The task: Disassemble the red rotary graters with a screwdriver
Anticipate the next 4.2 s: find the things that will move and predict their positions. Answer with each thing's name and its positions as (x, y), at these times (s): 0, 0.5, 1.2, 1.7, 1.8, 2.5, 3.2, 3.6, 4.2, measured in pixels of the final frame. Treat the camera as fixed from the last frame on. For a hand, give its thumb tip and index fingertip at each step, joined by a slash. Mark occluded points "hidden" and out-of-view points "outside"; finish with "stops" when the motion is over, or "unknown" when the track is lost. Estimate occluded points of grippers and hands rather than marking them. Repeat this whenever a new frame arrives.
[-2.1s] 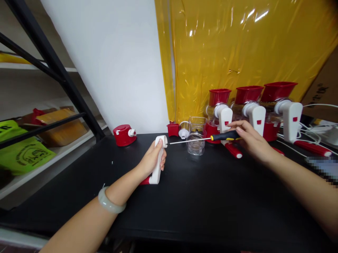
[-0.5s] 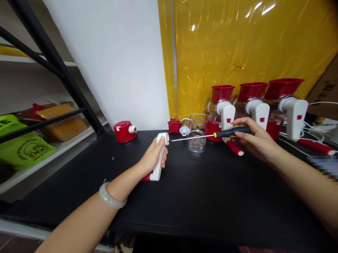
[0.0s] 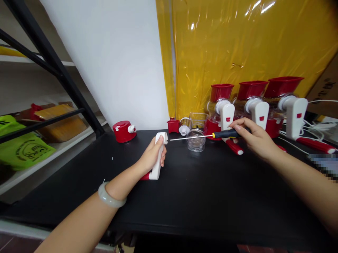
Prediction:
white crank handle with red grip: (157, 157) (158, 157) (158, 157) (158, 158) (158, 158) (158, 159) (158, 158) (157, 155) (165, 153)
left hand: (165, 136)/(163, 144) (166, 136)/(164, 145) (165, 135)/(163, 144) (165, 136)/(163, 145) (165, 137)/(163, 145) (166, 137)/(164, 145) (165, 136)/(164, 144) (163, 129)/(162, 138) (170, 128)/(171, 136)

